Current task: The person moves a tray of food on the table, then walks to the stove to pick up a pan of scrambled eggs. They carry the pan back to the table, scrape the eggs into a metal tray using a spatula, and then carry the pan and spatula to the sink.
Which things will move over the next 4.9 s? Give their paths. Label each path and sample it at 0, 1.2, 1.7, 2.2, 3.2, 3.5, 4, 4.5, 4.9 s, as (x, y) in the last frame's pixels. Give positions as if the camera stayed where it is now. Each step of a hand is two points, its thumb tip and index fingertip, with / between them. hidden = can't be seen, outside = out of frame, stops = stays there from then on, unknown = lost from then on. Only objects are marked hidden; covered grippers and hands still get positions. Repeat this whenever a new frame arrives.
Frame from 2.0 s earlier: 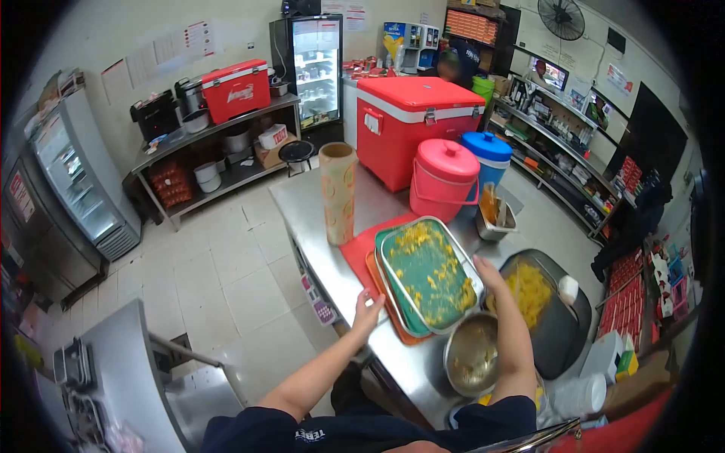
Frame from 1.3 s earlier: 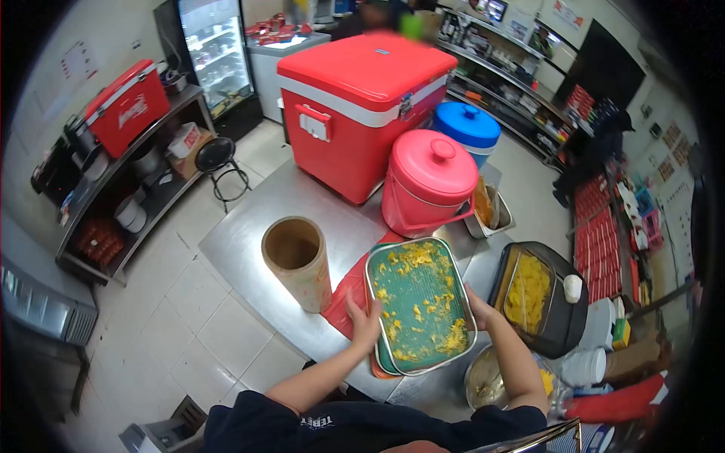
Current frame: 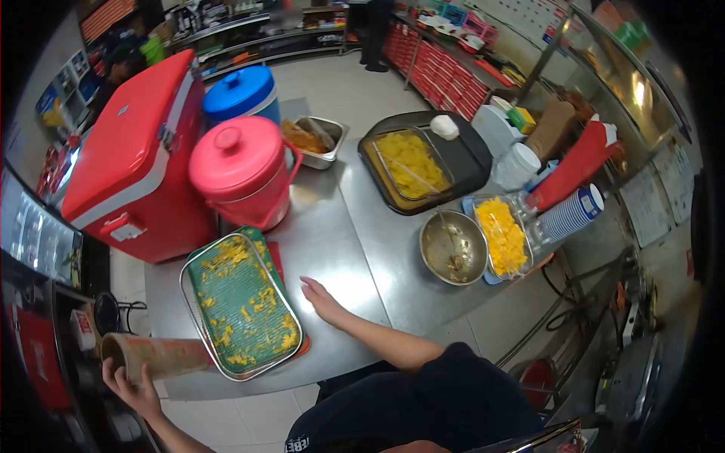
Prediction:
steel mixing bowl: (453, 247) (538, 299) hidden hidden hidden hidden hidden hidden hidden
small white cup: (444, 127) (444, 127) (444, 127) (444, 127) (317, 207) (312, 212) stops
black mesh food cover: (425, 160) (425, 160) (425, 160) (425, 160) (425, 160) (425, 160) (434, 153) (331, 53) (312, 43)
left hand: (137, 364)/(125, 367) (530, 254)/(523, 232) (565, 266)/(564, 267) unknown
right hand: (303, 284)/(303, 276) (556, 328)/(560, 315) (581, 401)/(578, 404) unknown

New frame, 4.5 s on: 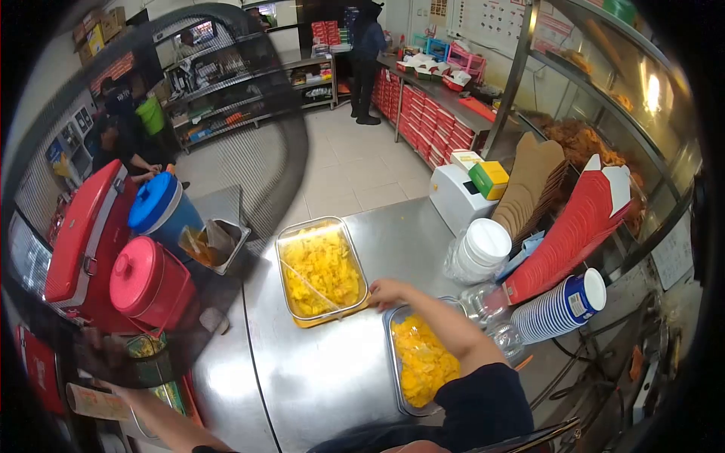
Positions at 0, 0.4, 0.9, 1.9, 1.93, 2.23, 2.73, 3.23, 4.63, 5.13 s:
black mesh food cover: (159, 187) (126, 195) (146, 209) (124, 373) (121, 370) (116, 385) (103, 362) (112, 323) (307, 250) (366, 261)
wrapped basket of eggs on yellow tray: (322, 270) (333, 269) (392, 248) stops
wrapped basket of eggs on blue tray: (424, 358) (424, 358) (424, 358) (436, 358) (435, 358) (421, 359) (335, 348) (313, 275) (326, 273) (326, 273)
left hand: (89, 337)/(91, 332) (74, 355)/(60, 341) (98, 363)/(86, 357) unknown
right hand: (375, 292)/(374, 292) (392, 270)/(389, 272) (440, 267)/(439, 271) (469, 386)/(464, 383) (469, 387)/(464, 383) (463, 383)/(457, 382) (384, 375)/(385, 372) (355, 309)/(358, 302) (457, 249)/(442, 242) (450, 284)/(459, 266)

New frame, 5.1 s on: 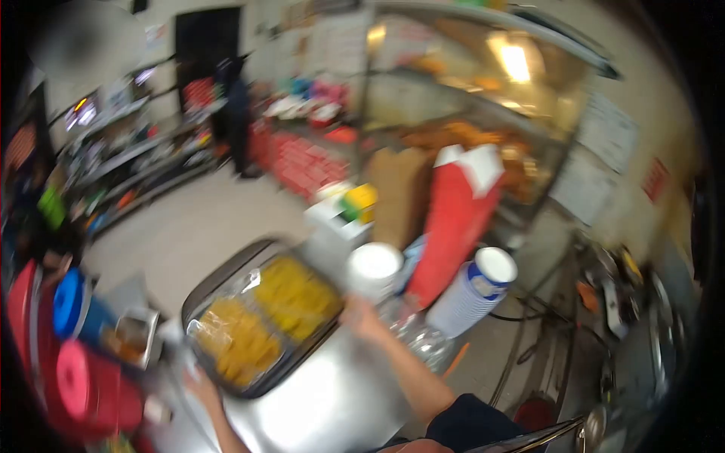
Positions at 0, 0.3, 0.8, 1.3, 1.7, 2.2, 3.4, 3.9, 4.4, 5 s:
metal mesh basket on dark teal tray: (561, 34) (561, 34) (568, 32) (566, 111) (440, 375) (365, 413) hidden hidden hidden hidden
wooden-handled pan of scrambled eggs: hidden (633, 264) (633, 264) (633, 264) (633, 264) (633, 264) (633, 264) (635, 256) (635, 256) (635, 244)
left hand: (203, 369)/(191, 363) (235, 349)/(208, 338) (410, 351)/(404, 344) outside outside (357, 451)/(329, 448) (620, 242)/(620, 241) (624, 251)/(623, 252) (616, 245)/(617, 249) (621, 255)/(624, 257)
right hand: (344, 315)/(347, 296) (556, 251)/(552, 237) (595, 67)/(596, 53) (641, 72)/(648, 60) (567, 354)/(576, 360) (410, 440)/(407, 439) (620, 277)/(620, 278) (636, 265)/(636, 269) (621, 253)/(619, 252) (625, 246)/(624, 248)

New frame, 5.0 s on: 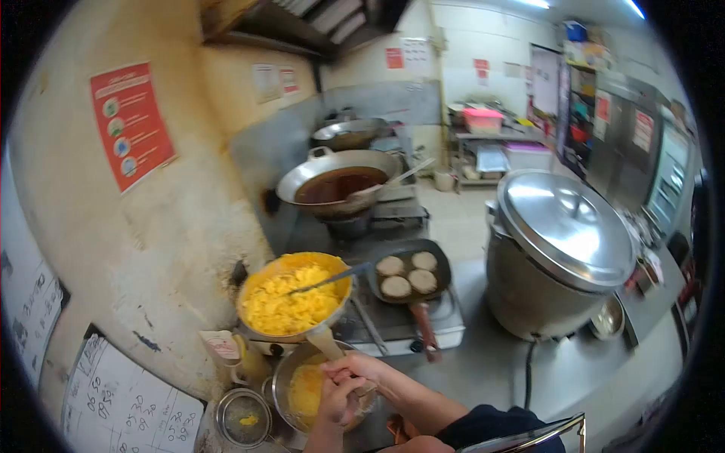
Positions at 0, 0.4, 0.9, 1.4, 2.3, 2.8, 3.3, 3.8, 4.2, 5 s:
wooden-handled pan of scrambled eggs: (294, 297) (571, 298) hidden hidden hidden hidden hidden hidden hidden hidden
dark spatula: (328, 280) (511, 231) hidden hidden hidden hidden hidden hidden hidden hidden
left hand: (361, 379)/(347, 357) (572, 433)/(561, 400) unknown
right hand: (322, 358)/(331, 366) (550, 420)/(551, 427) unknown

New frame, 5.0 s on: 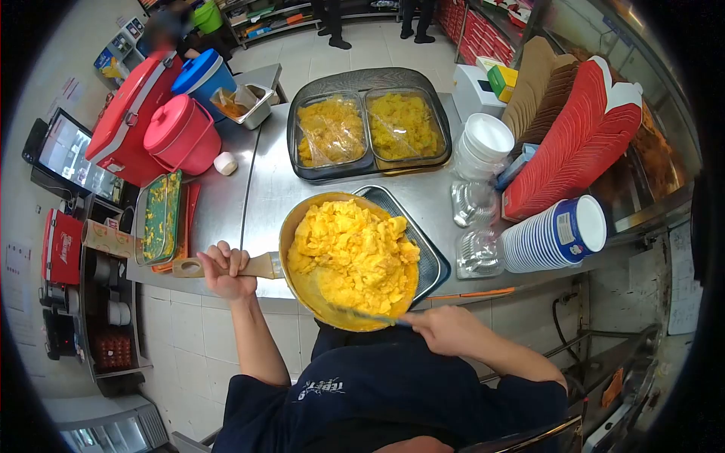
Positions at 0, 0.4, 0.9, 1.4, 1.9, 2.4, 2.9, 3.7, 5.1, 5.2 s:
wooden-handled pan of scrambled eggs: (350, 260) (349, 260) (345, 260) (346, 261) (356, 258) (348, 256) (341, 257) (323, 260) (347, 245) (348, 245)
dark spatula: (372, 316) (406, 297) (366, 306) (362, 259) (408, 294) (395, 276) (391, 277) (404, 262) (396, 190) (396, 219)
left hand: (198, 250)/(219, 263) (204, 222)/(222, 242) (204, 225)/(220, 243) (208, 226)/(222, 244) (218, 194)/(227, 215) (243, 157)/(244, 177) (258, 146)/(253, 169) (261, 172)/(251, 152) (297, 166)/(290, 149) (291, 164)/(288, 150)
right hand: (424, 320)/(408, 307) (440, 314)/(432, 299) (417, 316)/(403, 303) (401, 282)/(388, 265) (433, 308)/(424, 293) (427, 298)/(420, 284) (423, 295)/(414, 282) (442, 271)/(434, 262) (440, 208)/(427, 199) (435, 228)/(424, 219)

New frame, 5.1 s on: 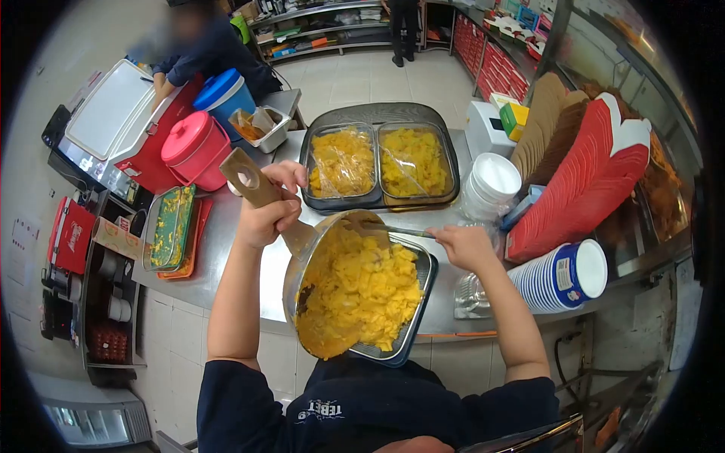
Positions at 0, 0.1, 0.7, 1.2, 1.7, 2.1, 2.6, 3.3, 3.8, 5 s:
wooden-handled pan of scrambled eggs: (336, 283) (337, 284) (350, 293) (336, 302) (319, 307) (290, 316) (261, 325) (246, 341) (250, 348) (277, 336)
dark spatula: (397, 229) (396, 256) (387, 308) (408, 311) (395, 319) (382, 346) (393, 315) (395, 332) (392, 338) (348, 335)
left hand: (296, 205)/(290, 188) (290, 202)/(288, 189) (315, 206)/(321, 190) (301, 188)/(305, 168) (279, 183)/(285, 164) (249, 191)/(250, 175) (235, 211)/(234, 196) (230, 236)/(227, 223) (237, 246)/(232, 233) (269, 222)/(267, 209)
right hand: (439, 249)/(427, 240) (433, 268)/(424, 258) (422, 334)/(418, 321) (427, 343)/(427, 328) (419, 353)/(420, 339) (401, 378)/(402, 365) (412, 346)/(415, 333) (414, 368)/(417, 353) (409, 371)/(412, 356) (371, 366)/(370, 348)

